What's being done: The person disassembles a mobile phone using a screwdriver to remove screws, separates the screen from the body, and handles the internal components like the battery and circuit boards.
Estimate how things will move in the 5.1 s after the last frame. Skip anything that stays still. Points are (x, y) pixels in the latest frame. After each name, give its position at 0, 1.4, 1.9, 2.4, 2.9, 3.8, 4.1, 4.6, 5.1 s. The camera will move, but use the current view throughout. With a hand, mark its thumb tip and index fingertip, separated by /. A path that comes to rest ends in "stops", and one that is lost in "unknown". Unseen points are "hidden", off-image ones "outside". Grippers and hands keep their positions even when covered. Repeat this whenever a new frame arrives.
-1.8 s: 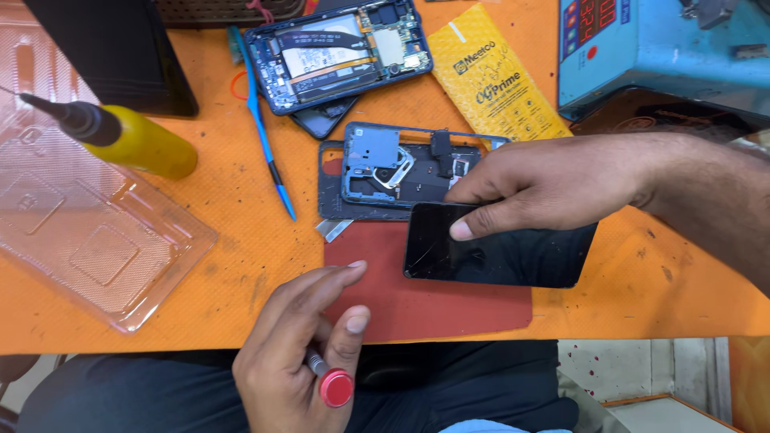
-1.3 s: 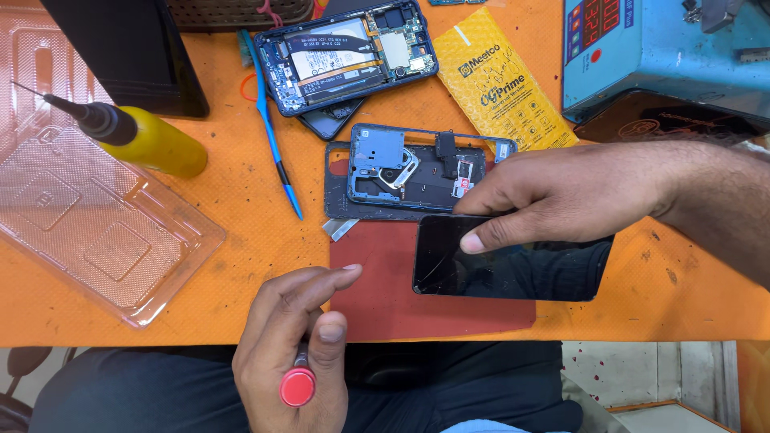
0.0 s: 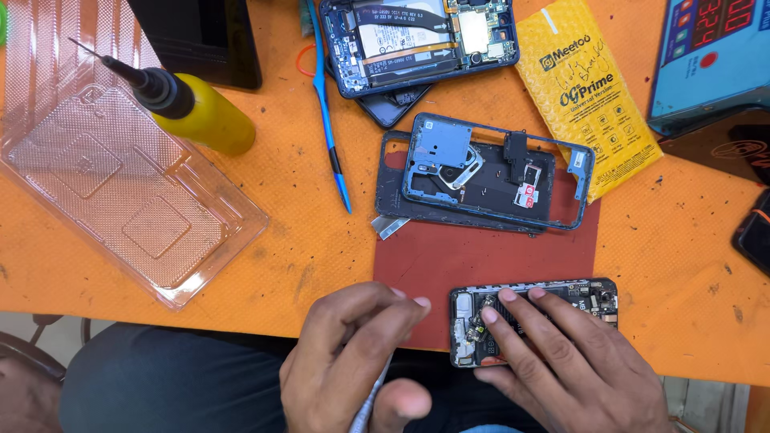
opened phone with cracked screen: (534, 322) (533, 308) (531, 304) (525, 299) (527, 296) (525, 305) stops
silver screwdriver with red cap: (371, 395) (394, 406) (388, 402) (384, 398) (387, 395) (384, 397) (393, 398) (392, 396) (387, 391)
left hand: (421, 402)/(410, 308) (441, 366)/(420, 368) (435, 359)/(412, 366) (433, 359)/(409, 362) (435, 358)/(410, 363) (432, 357)/(409, 366) (435, 357)/(414, 365) (435, 354)/(415, 361) (443, 357)/(417, 361)
right hand: (485, 361)/(494, 310) (480, 361)/(481, 338) (487, 357)/(484, 333) (485, 352)/(482, 331) (490, 353)/(484, 327) (479, 363)/(470, 353) (476, 362)/(466, 356) (472, 357)/(462, 358) (489, 372)/(512, 367)

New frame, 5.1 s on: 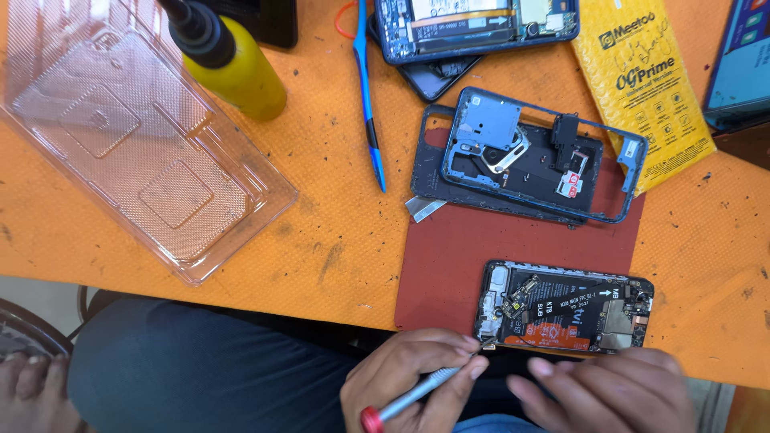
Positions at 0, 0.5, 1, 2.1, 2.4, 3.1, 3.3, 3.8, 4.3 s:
opened phone with cracked screen: (564, 309) (561, 302) (590, 321) (578, 316) (587, 316) (587, 319) (604, 323) (585, 317) (641, 364)
silver screwdriver with red cap: (423, 387) (402, 320) (378, 243) stops
black flex ribbon cable: (575, 302) (572, 292) (590, 308) (549, 318) (554, 309) (565, 310) (601, 206) (598, 192) (598, 192)
left hand: (481, 356)/(455, 359) (340, 252)/(351, 216) (546, 373)/(530, 293) (514, 325)/(529, 300) (518, 326)/(518, 290) (521, 320)/(510, 256) (516, 305)/(500, 246) (572, 392)/(587, 340) (600, 365)/(628, 369)
right hand: (517, 373)/(545, 370) (610, 357)/(660, 277) (608, 372)/(687, 295) (605, 350)/(645, 289) (583, 334)/(592, 308) (566, 323)/(573, 297) (624, 258)/(673, 200) (610, 368)/(672, 289) outside/(745, 348)

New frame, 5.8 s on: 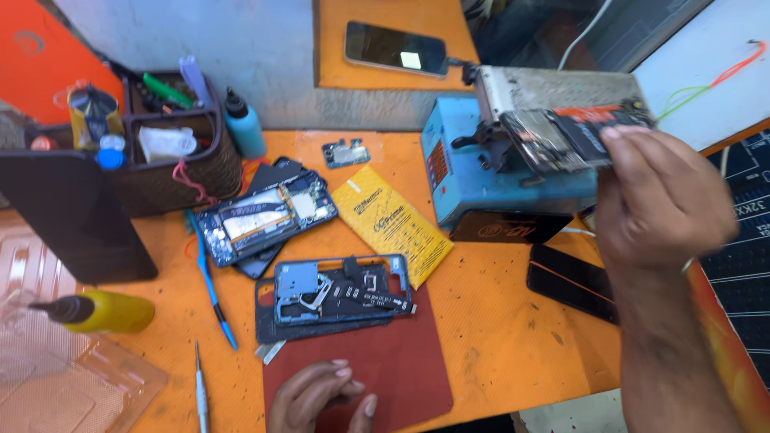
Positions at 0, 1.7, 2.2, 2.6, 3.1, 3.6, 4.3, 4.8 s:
opened phone with cracked screen: (584, 136) hidden (586, 89) (591, 91) (593, 95) (587, 94) (584, 98) (583, 101)
left hand: (367, 387)/(334, 368) (260, 372)/(234, 378) unknown

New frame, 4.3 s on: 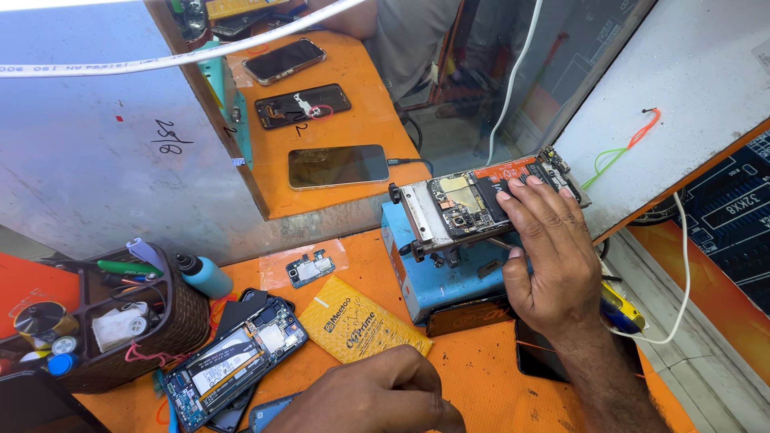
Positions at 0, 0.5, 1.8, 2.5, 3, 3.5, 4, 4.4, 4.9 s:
left hand: outside (433, 355)/(447, 346) (422, 312)/(435, 303) (410, 316)/(419, 305) stops

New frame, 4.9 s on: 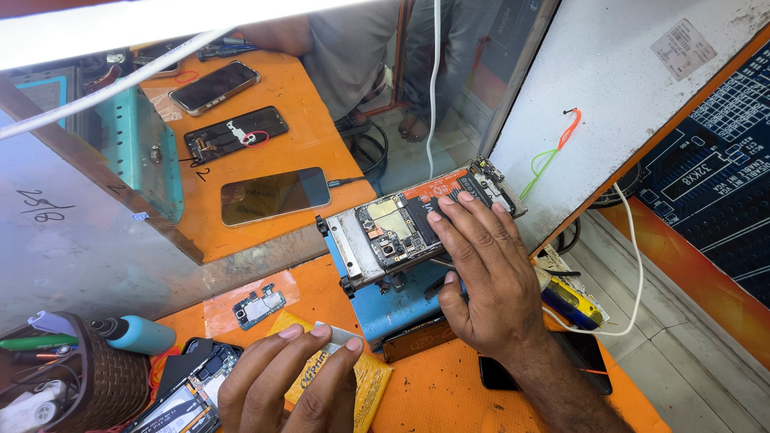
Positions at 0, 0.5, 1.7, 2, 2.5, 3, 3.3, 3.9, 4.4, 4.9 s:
opened phone with cracked screen: (432, 218) (431, 218) (436, 241) (440, 321) outside outside outside outside outside outside
thin metal pry blade: (342, 337) (342, 337) (333, 338) (263, 371) outside outside outside outside outside outside
left hand: (349, 356)/(353, 346) (351, 359)/(352, 348) (339, 358)/(339, 347) (279, 378)/(263, 387) outside outside outside outside outside outside

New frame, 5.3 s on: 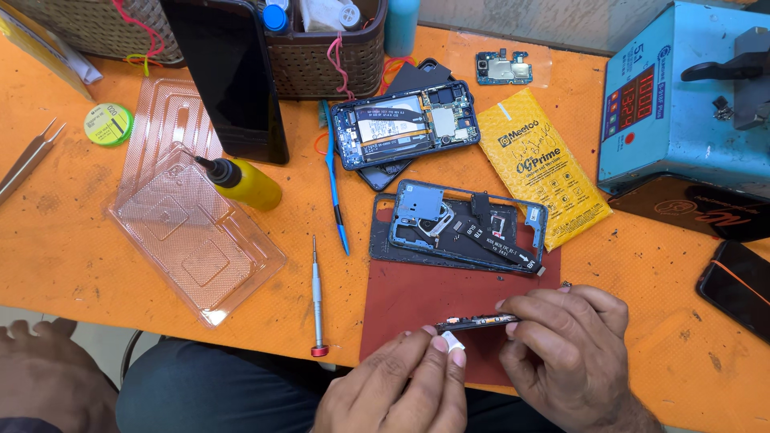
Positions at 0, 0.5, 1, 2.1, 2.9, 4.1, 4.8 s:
opened phone with cracked screen: (493, 321) (485, 334) (483, 334) (482, 332) (483, 333) (493, 345) (485, 344)
thin metal pry blade: (452, 343) hidden hidden hidden (467, 356) hidden (468, 354)
left hand: (451, 350)/(454, 351) (429, 357)/(442, 346) (432, 353)/(436, 338) (436, 357)/(435, 343) (460, 362)/(461, 365) (453, 364)/(459, 346) (451, 387)/(462, 359)
right hand: (509, 322)/(527, 324) (504, 337)/(512, 339) (492, 340)/(503, 342) (502, 339)/(498, 338) (499, 342)/(496, 339) (498, 361)/(496, 351) (497, 350)/(500, 348)

